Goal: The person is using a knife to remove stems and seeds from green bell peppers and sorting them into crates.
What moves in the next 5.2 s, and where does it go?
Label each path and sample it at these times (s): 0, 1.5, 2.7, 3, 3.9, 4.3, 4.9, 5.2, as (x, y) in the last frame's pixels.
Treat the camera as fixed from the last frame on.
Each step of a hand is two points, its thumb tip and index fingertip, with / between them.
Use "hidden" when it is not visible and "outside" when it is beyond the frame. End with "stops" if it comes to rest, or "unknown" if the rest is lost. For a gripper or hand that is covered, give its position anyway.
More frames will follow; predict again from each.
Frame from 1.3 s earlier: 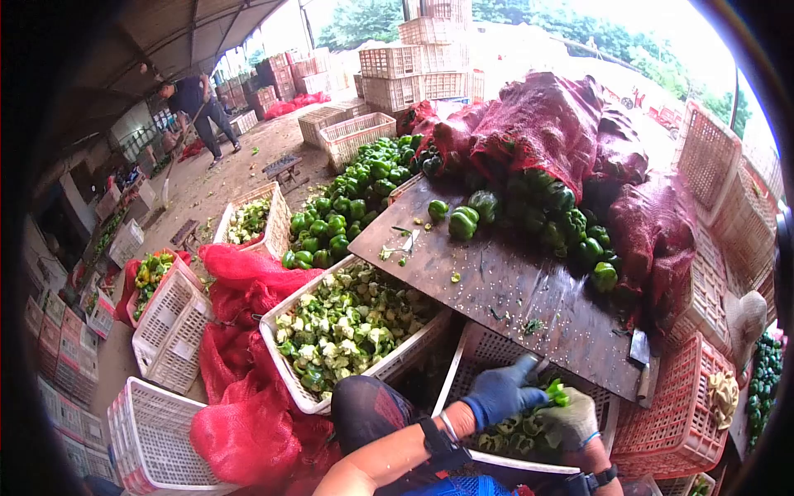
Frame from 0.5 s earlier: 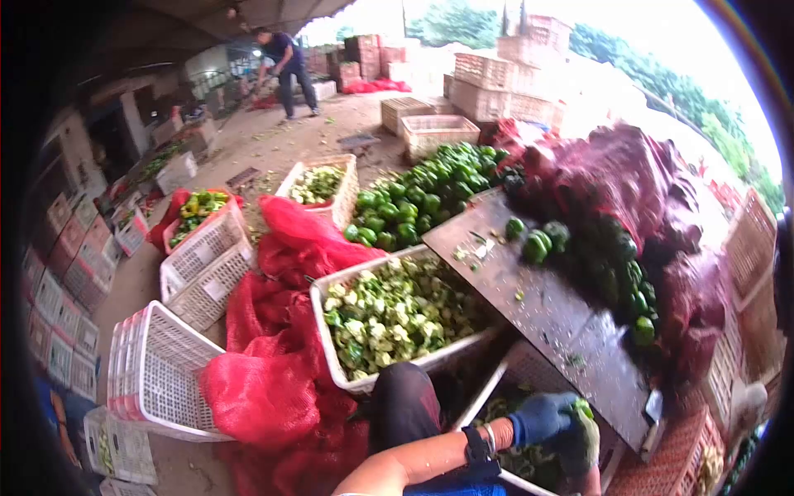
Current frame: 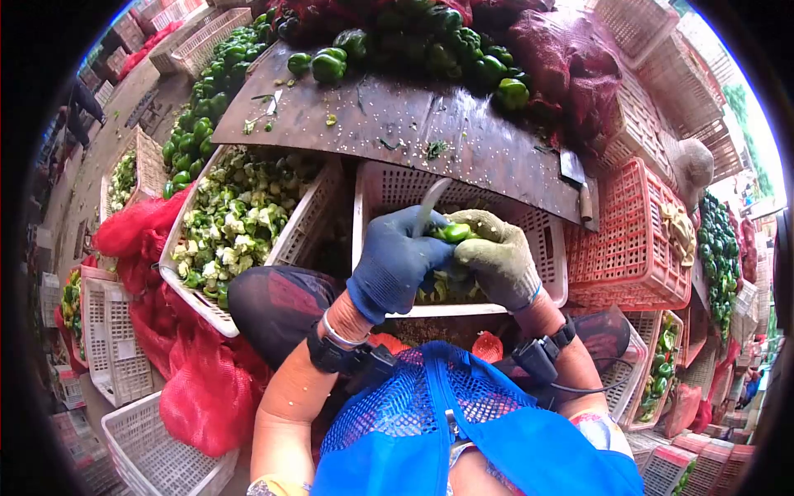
curved knife: (426, 211) hidden (315, 119) (314, 123) (475, 194) (444, 255) (432, 195) (422, 191)
cut green pepper: (455, 233) (474, 237) hidden hidden hidden hidden hidden hidden
green bell pepper: (329, 66) (329, 66) (326, 64) (364, 86) (515, 215) (536, 209) (489, 238) (520, 225)
left hand: (451, 243)/(453, 232) (474, 247)/(463, 216) (330, 122)/(336, 125) (336, 126)/(335, 130) (490, 255)/(489, 180) (465, 281)/(459, 251) (469, 222)/(463, 194) (443, 211)/(429, 183)
right hand: (457, 245)/(445, 223) (476, 231)/(471, 230) (314, 65)/(323, 48) (353, 73)/(359, 60) (523, 252)/(543, 173) (583, 238)/(563, 172) (511, 255)/(509, 198) (564, 209)/(527, 200)

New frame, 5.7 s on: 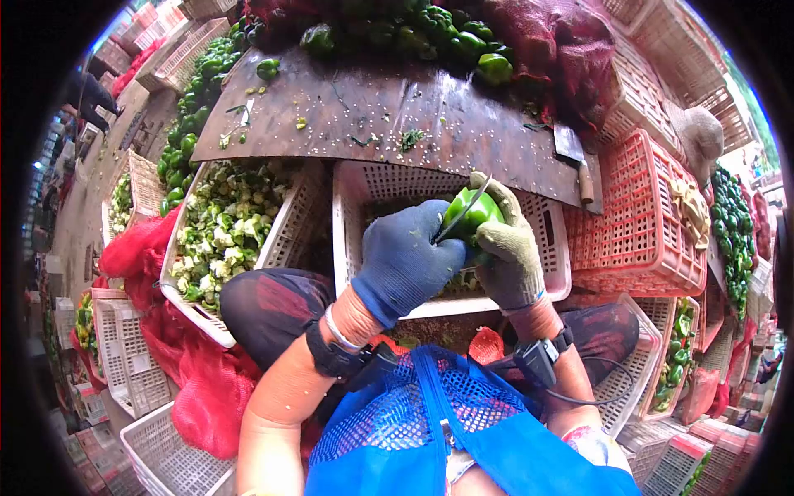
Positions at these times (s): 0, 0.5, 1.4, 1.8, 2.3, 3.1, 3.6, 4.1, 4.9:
curved knife: (457, 216) (435, 185) (440, 239) (379, 178) (385, 201) (355, 199) (312, 152) (399, 153) (408, 251)
green bell pepper: (473, 218) (463, 225) (435, 218) (422, 204) (409, 224) (369, 229) hidden hidden hidden
light green bell pepper: (494, 69) (494, 69) (494, 69) (494, 69) (494, 69) (494, 69) (489, 59) (446, 150) (509, 240)
left hand: (455, 242)/(457, 216) (442, 206)/(430, 184) (459, 252)/(441, 242) (408, 188)/(414, 196) (411, 230)/(417, 226) (374, 246)/(363, 232) (323, 150)/(325, 143) (422, 177)/(412, 133) (444, 298)/(428, 225)
right hand: (483, 228)/(474, 178) (489, 205)/(486, 190) (446, 213)/(436, 197) (447, 204)/(455, 194) (410, 247)/(398, 212) (383, 211)/(376, 211) (473, 71)/(487, 55) (459, 140)/(453, 116) (507, 299)/(533, 172)

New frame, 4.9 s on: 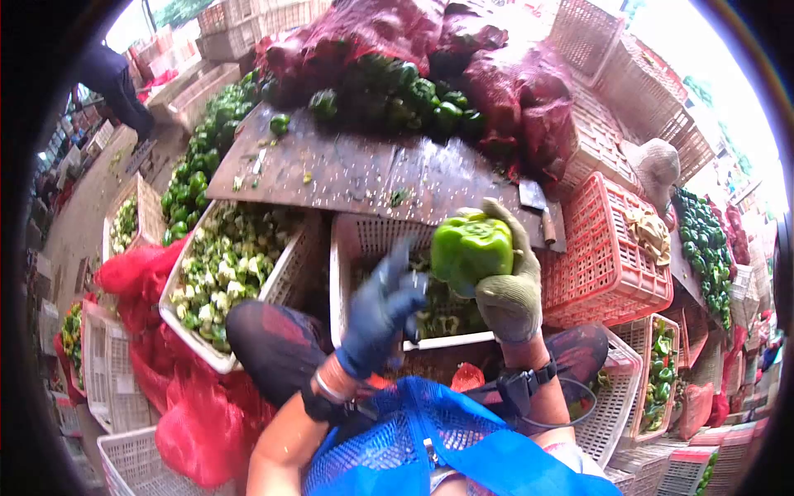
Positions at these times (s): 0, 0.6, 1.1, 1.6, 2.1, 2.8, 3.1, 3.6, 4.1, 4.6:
curved knife: (398, 270) (425, 263) (437, 245) (406, 231) (378, 220) (297, 194) (337, 203) (386, 202) (376, 256) (409, 276)
light green bell pepper: (471, 253) (446, 292) (457, 277) (432, 279) (398, 236) hidden hidden hidden hidden hidden
ridged green bell pepper: (422, 93) (422, 93) (422, 93) (422, 93) (422, 93) (422, 93) (419, 91) (418, 207) (442, 241) (424, 294)
left hand: (426, 303)/(413, 253) (422, 297)/(419, 283) (439, 283)/(450, 245) (418, 250)/(413, 244) (391, 232)/(390, 222) (309, 187)/(310, 184) (346, 207)/(344, 195) (405, 216)/(401, 188) (403, 274)/(396, 247) (418, 321)/(424, 262)
right hand: (470, 284)/(485, 204) (428, 321)/(439, 279) (468, 271)/(436, 273) (430, 265)/(423, 244) (384, 247)/(386, 239) (426, 118)/(443, 91) (417, 102)/(428, 78) (404, 239)/(431, 181) (440, 282)/(450, 195) (416, 326)/(417, 255)

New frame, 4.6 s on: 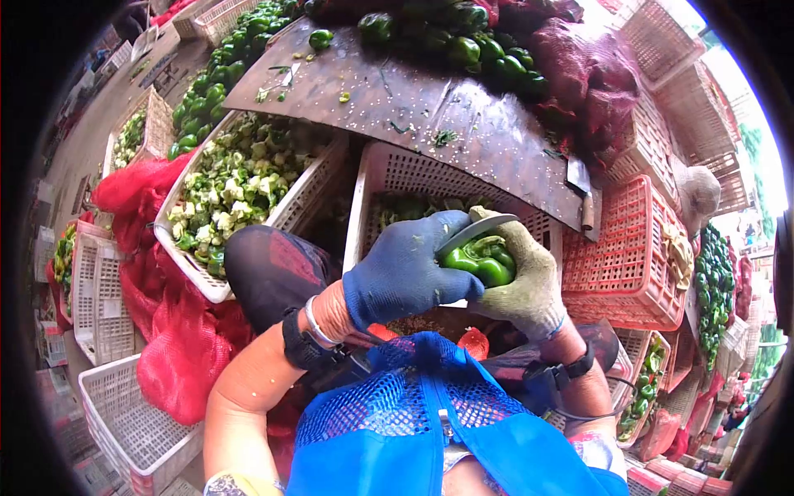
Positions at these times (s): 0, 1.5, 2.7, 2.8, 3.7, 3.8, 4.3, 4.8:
curved knife: (465, 234) (468, 245) (164, 143) (168, 174) (176, 150) (149, 160) (323, 86) (339, 81)
ridged green bell pepper: (479, 259) (482, 255) (252, 57) (249, 95) (283, 96) (325, 78) hidden hidden
left hand: (465, 289)/(485, 223) (482, 275)/(465, 257) (187, 141)/(187, 152) (186, 171)/(182, 181) (192, 149)/(195, 151) (157, 142)/(166, 141) (330, 95)/(342, 87) (351, 88)/(352, 85)
right hand: (462, 294)/(478, 212) (497, 228)/(472, 236) (246, 68)/(257, 29) (259, 89)/(245, 69) (280, 83)/(292, 73) (321, 67)/(334, 53) (383, 45)/(392, 20) (377, 41)/(371, 31)

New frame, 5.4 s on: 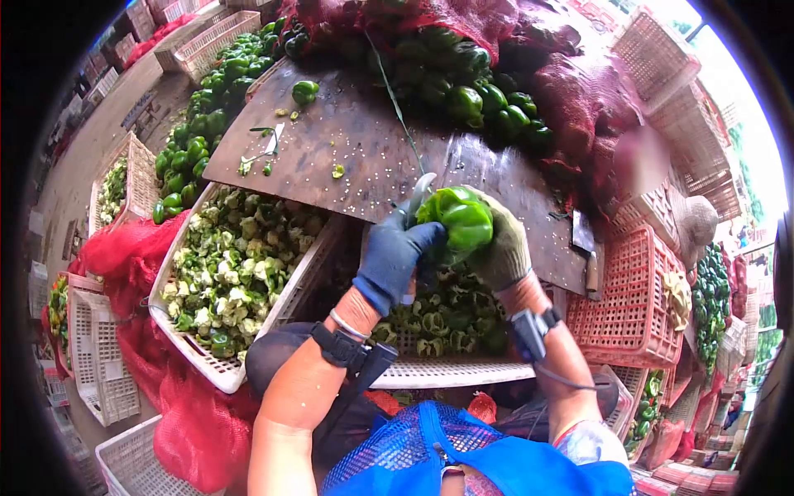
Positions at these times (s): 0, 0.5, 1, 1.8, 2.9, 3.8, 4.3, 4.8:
curved knife: (414, 207) (482, 289) (486, 336) (468, 295) hidden (249, 218) (272, 209) (477, 309)
large green bell pepper: (455, 222) (517, 309) (522, 345) (501, 324) (497, 333) hidden hidden hidden
small green bell pepper: (305, 93) (305, 93) (305, 93) (305, 93) (305, 93) (305, 93) (320, 108) (519, 303)
left hand: (438, 225)/(429, 196) (498, 324)/(494, 287) (521, 377)/(514, 307) (478, 321)/(480, 302) (443, 283)/(438, 283) (268, 209)/(278, 194) (293, 211)/(297, 193) (489, 338)/(498, 284)
right hand: (468, 219)/(467, 189) (548, 321)/(541, 269) (555, 383)/(549, 306) (533, 386)/(548, 293) (538, 366)/(529, 312) (365, 186)/(364, 159) (317, 113)/(314, 93) (506, 336)/(531, 267)

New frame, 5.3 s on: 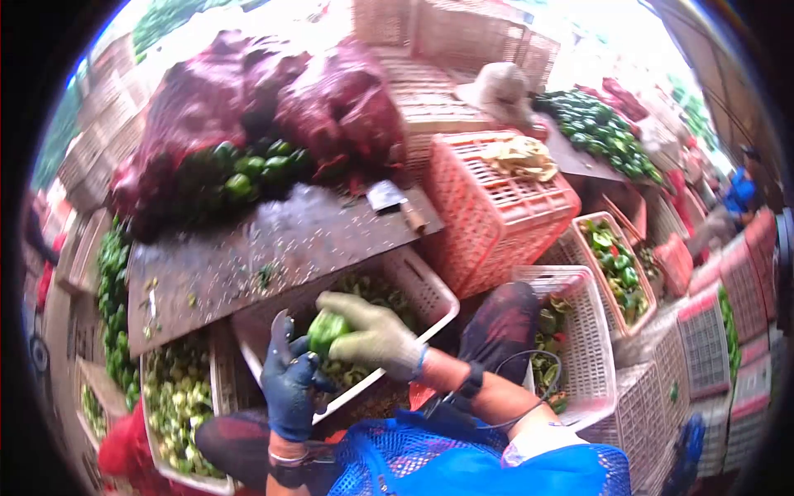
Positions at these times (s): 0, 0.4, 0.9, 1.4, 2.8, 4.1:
curved knife: (280, 341) (328, 345) (292, 369) (315, 335) (166, 326) (292, 307)
small green bell pepper: (328, 332) (351, 356) (351, 379) (344, 344) hidden hidden
glossy green bell pepper: (238, 187) (238, 187) (238, 187) (238, 187) (238, 187) (300, 285)
left hand: (315, 358)/(290, 321) (350, 367)/(348, 341) (328, 384)/(331, 372) (329, 356)/(319, 318) (175, 318)/(177, 308) (289, 330)/(274, 297)
right hand: (337, 356)/(326, 302) (355, 382)/(344, 322) (359, 395)/(325, 363) (348, 357)/(321, 319) (247, 212)/(231, 187) (307, 303)/(309, 240)

